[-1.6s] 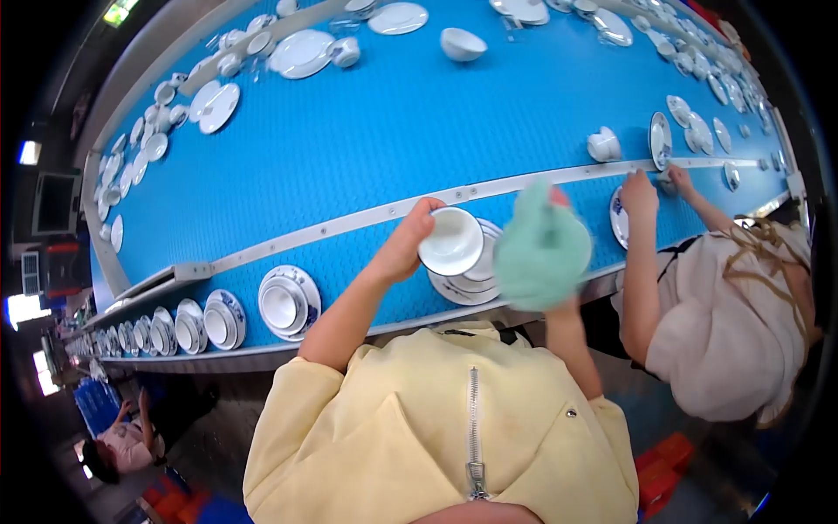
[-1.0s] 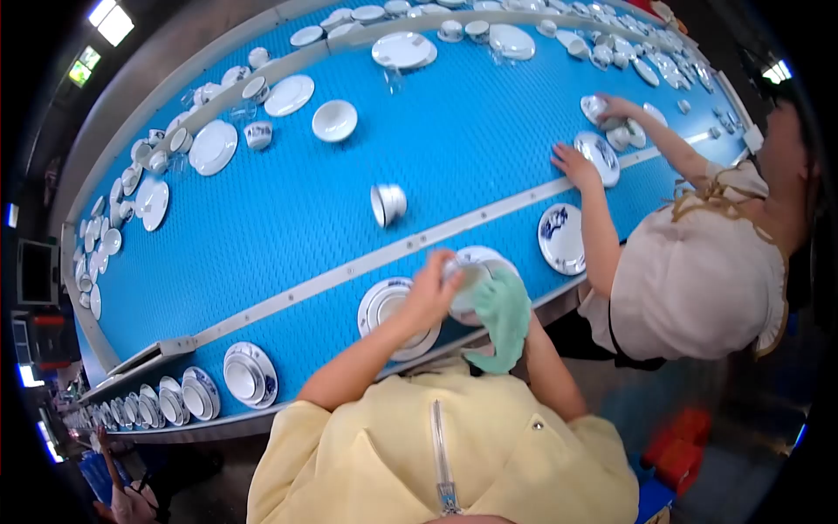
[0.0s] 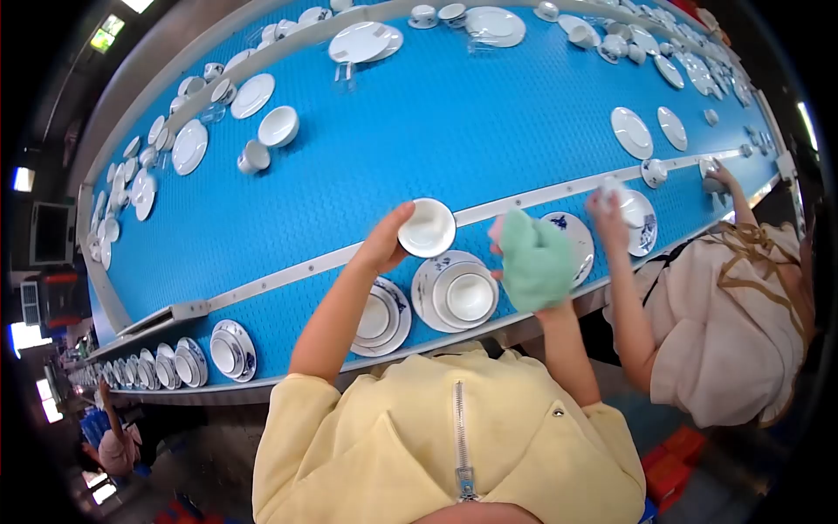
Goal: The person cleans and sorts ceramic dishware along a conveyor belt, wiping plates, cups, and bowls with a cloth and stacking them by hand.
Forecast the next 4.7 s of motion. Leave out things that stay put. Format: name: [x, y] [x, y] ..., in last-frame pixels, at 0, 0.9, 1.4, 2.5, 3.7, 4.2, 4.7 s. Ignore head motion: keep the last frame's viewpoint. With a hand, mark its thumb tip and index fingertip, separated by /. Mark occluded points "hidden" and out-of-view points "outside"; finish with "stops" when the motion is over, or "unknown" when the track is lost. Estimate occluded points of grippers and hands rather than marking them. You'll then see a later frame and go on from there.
green cloth: [537, 259] [635, 281] [645, 255] [701, 194] [702, 141] [718, 192] [708, 124]
white cup with blue pattern: [427, 228] [581, 228] [603, 210] stops
white cup with blue pattern: hidden hidden [590, 27] [590, 27] [702, 138] [726, 161] [726, 161]
left hand: [413, 204]/[429, 208] [576, 221]/[576, 203] [581, 225]/[578, 204] [605, 78]/[600, 49] [708, 150]/[698, 129] [693, 168]/[692, 151] [707, 180]/[693, 149]
right hand: [499, 257]/[501, 223] [602, 230]/[595, 219] [636, 241]/[629, 222] [701, 181]/[689, 172] [694, 136]/[692, 130] [713, 181]/[711, 182] [709, 116]/[708, 111]

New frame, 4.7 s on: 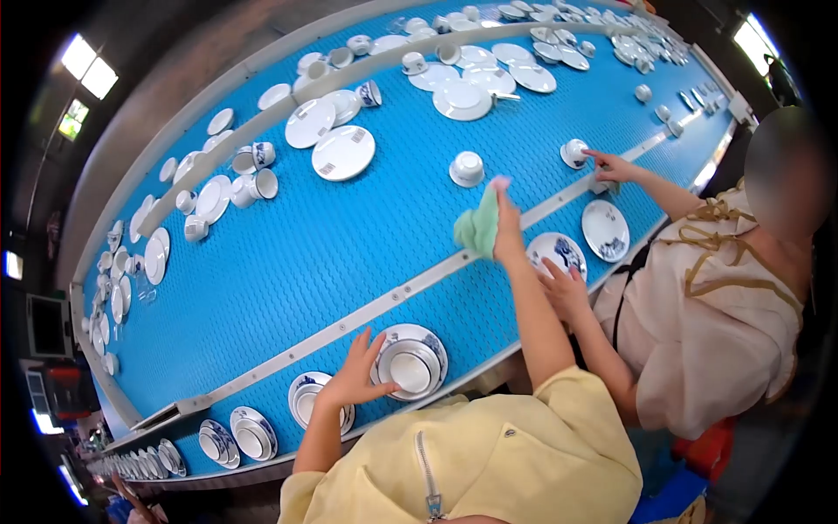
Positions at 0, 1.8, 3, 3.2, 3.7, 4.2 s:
green cloth: [479, 225] [560, 228] [658, 152] [649, 158] [677, 171] [678, 167]
white cup with blue pattern: [575, 153] [493, 255] [553, 258] stops
white cup with blue pattern: hidden [555, 143] [592, 173] [618, 170] [643, 179] [644, 191]
left hand: [396, 387]/[382, 334] [572, 247]/[547, 201] [590, 124]/[611, 145] [639, 134]/[633, 141] [662, 144]/[652, 133] [622, 128]/[613, 111]
right hand: [480, 209]/[485, 193] [549, 225]/[547, 214] [656, 148]/[654, 129] [643, 152]/[639, 141] [671, 163]/[663, 161] [676, 158]/[675, 156]

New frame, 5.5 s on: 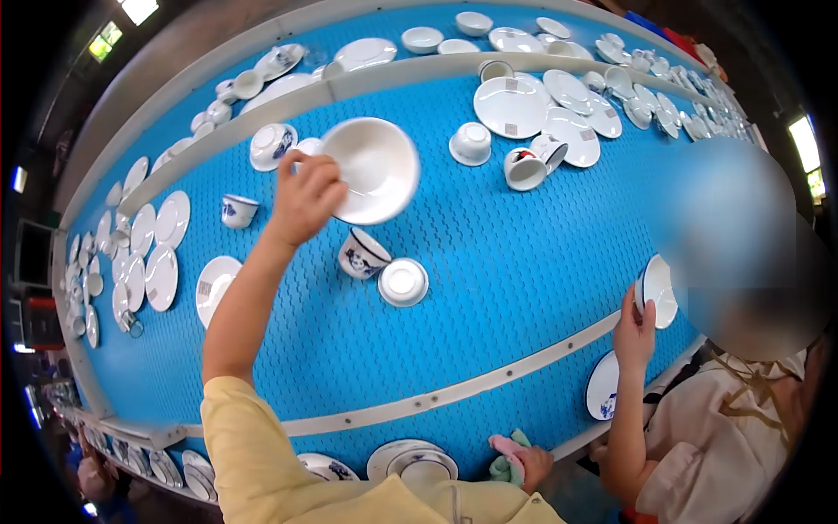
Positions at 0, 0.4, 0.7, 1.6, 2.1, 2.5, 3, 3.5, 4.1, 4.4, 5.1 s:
green cloth: [508, 458] [560, 441] [588, 433] [656, 382] [711, 369] [723, 364] [751, 309] [742, 321] [758, 307] [759, 295] [767, 275]
wide bowl with blue pattern: [368, 170] [520, 343] [561, 398] [561, 398] [561, 398] [561, 398] [561, 398] [561, 398] [562, 386] [598, 286] [670, 279]
white cup with blue pattern: [363, 253] [363, 253] [363, 253] [579, 380] [609, 385] [624, 339] [633, 347] stops
white cup with blue pattern: [403, 282] [403, 282] [403, 282] [403, 282] [403, 282] [403, 282] [652, 297] [725, 293] [744, 297] [751, 281] [749, 256]
left hand: [338, 190]/[339, 187] [506, 355]/[510, 341] [479, 306]/[481, 264] [628, 406]/[663, 386] [675, 355]/[673, 368] [734, 339]/[725, 308] [720, 284]/[705, 271] [771, 289]/[775, 255] [697, 327]/[689, 315] [732, 266]/[721, 253] [764, 249]/[752, 235]
right hand: [532, 440]/[538, 431] [612, 383]/[612, 371] [648, 346]/[648, 333] [659, 362]/[646, 358] [705, 351]/[710, 343] [716, 348]/[703, 334] [748, 302]/[748, 290] [735, 282]/[729, 276] [750, 303]/[751, 290] [755, 282]/[751, 277] [763, 267]/[763, 270]

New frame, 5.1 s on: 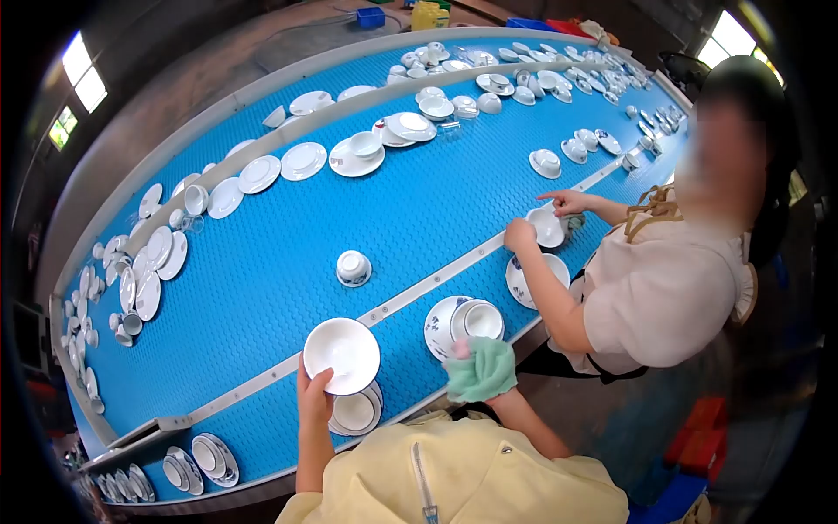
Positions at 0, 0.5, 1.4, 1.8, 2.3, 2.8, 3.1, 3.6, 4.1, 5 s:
green cloth: [481, 369] [511, 338] [529, 281] [521, 264] [526, 284] [549, 282] [601, 273] [608, 255] [644, 199] [642, 192]
wide bowl with blue pattern: [340, 355] [482, 345] [508, 290] [515, 282] [503, 311] [499, 302] [572, 271] [575, 279] [623, 207] [627, 200]
plate with blue pattern: [259, 174] [259, 174] [259, 174] [259, 174] [233, 180] [572, 188] outside outside [560, 196] [619, 207]
left hand: [329, 371]/[315, 343] [449, 346]/[440, 311] [370, 276]/[359, 266] [248, 179]/[242, 171] [209, 184]/[194, 180] [558, 150]/[560, 130] outside outside [580, 177]/[578, 178] [626, 190]/[614, 184]
right hand: [466, 354]/[462, 362] [510, 302]/[482, 309] [526, 255]/[509, 260] [517, 248]/[502, 251] [518, 275]/[519, 267] [544, 272]/[539, 263] [591, 246]/[575, 260] [598, 247]/[590, 247] [640, 186]/[635, 184] [640, 185]/[636, 182]

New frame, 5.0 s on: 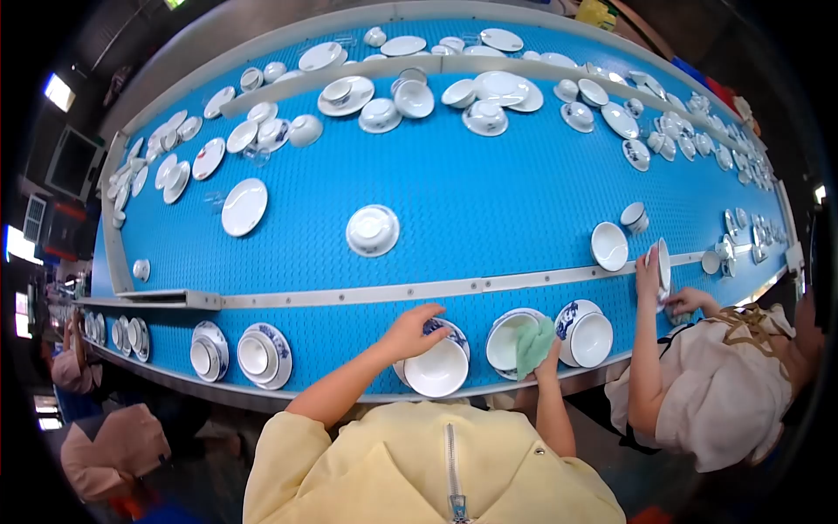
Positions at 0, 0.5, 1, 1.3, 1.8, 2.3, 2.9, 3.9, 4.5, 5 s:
green cloth: [533, 345] [561, 340] [555, 341] [549, 352] [564, 362] [678, 331] [658, 278] [699, 327] [705, 299] [709, 275]
wide bowl with blue pattern: [512, 342] [532, 362] [497, 359] [492, 352] [483, 349] [579, 332] stops
small white bowl: [338, 92] [345, 87] [268, 133] [247, 336] [464, 356] [516, 348] [576, 335] [576, 335] hidden hidden
white cup with blue pattern: hidden hidden hidden hidden [647, 252] [647, 252] [643, 265] hidden [596, 324] [596, 324]
white cup with blue pattern: [635, 216] [635, 216] [635, 216] [635, 216] [635, 216] [635, 216] [635, 216] [690, 308] [638, 303] [638, 303]
white cup with blue pattern: hidden hidden hidden hidden [635, 238] [635, 238] [635, 238] [635, 238] [623, 233] [683, 268]
left hand: [446, 333]/[443, 311] [361, 113]/[353, 96] [266, 134]/[260, 133] [250, 338]/[244, 335] [467, 368]/[462, 363] [602, 302]/[621, 293] [605, 332]/[608, 306] [719, 300]/[721, 287] [635, 245]/[637, 226] [704, 263]/[698, 256]
right hand: [532, 333]/[535, 323] [560, 326]/[559, 320] [554, 332]/[556, 325] [542, 344]/[545, 332] [561, 357]/[566, 334] [681, 334]/[676, 322] [661, 280]/[659, 274] [695, 300]/[692, 290] [699, 300]/[698, 289] [707, 264]/[708, 259]

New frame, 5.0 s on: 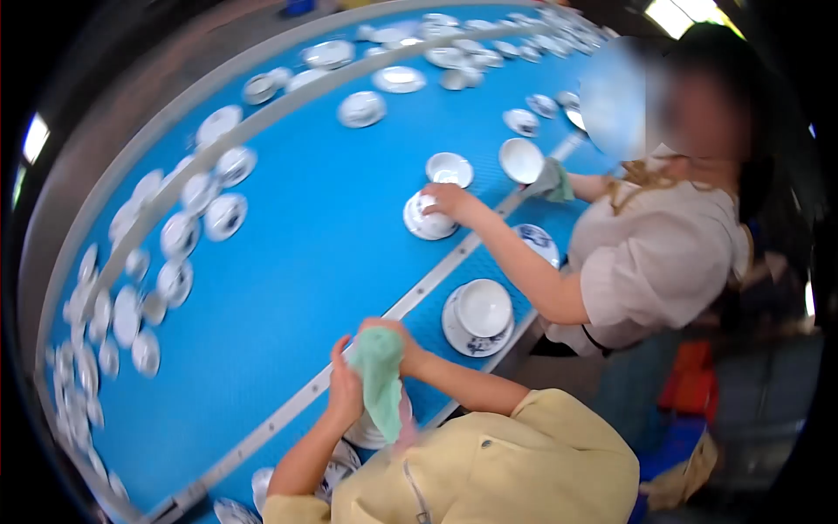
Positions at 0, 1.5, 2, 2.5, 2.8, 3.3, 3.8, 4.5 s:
green cloth: [380, 373] [532, 274] [555, 222] [594, 213] [612, 202] [600, 213] [605, 152] [613, 146]
white cup with blue pattern: [356, 356] [455, 306] [462, 313] [468, 319] stops
white cup with blue pattern: hidden [350, 357] [481, 274] [548, 247] [555, 244] stops
white cup with blue pattern: [453, 80] [453, 80] [453, 80] [453, 80] [453, 80] [453, 80] [522, 106] [617, 138]
left hand: [351, 362]/[348, 337] [392, 319]/[400, 304] [580, 229]/[547, 209] [543, 235]/[527, 227] [545, 213]/[524, 211] [455, 110]/[432, 106] [518, 110]/[513, 104] [603, 140]/[598, 144]
right hand: [361, 354]/[360, 342] [528, 266]/[524, 245] [540, 239]/[531, 223] [589, 211]/[589, 204] [605, 198]/[609, 192] [594, 206]/[597, 203] [603, 145]/[595, 142] [603, 143]/[599, 129]

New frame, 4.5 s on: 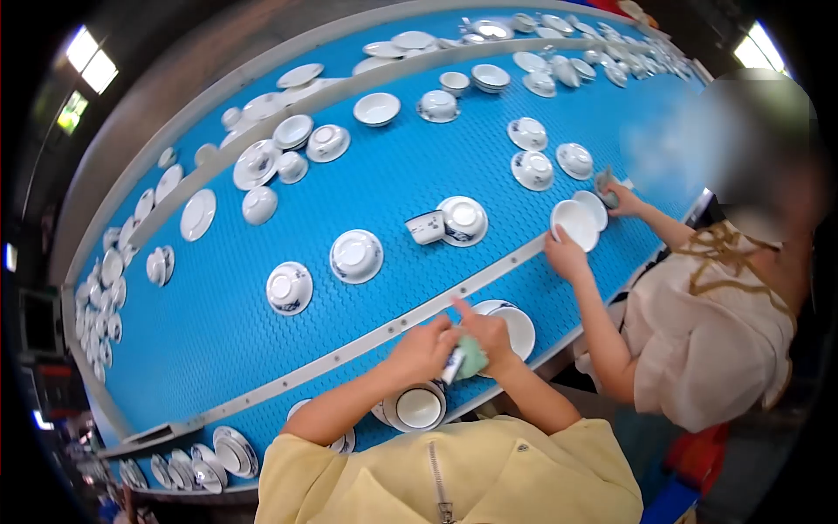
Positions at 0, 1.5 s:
green cloth: [470, 356] [614, 282]
white cup with blue pattern: [426, 228] [631, 233]
left hand: [450, 335]/[449, 332] [632, 236]/[624, 209]
right hand: [447, 342]/[451, 305] [610, 232]/[602, 233]

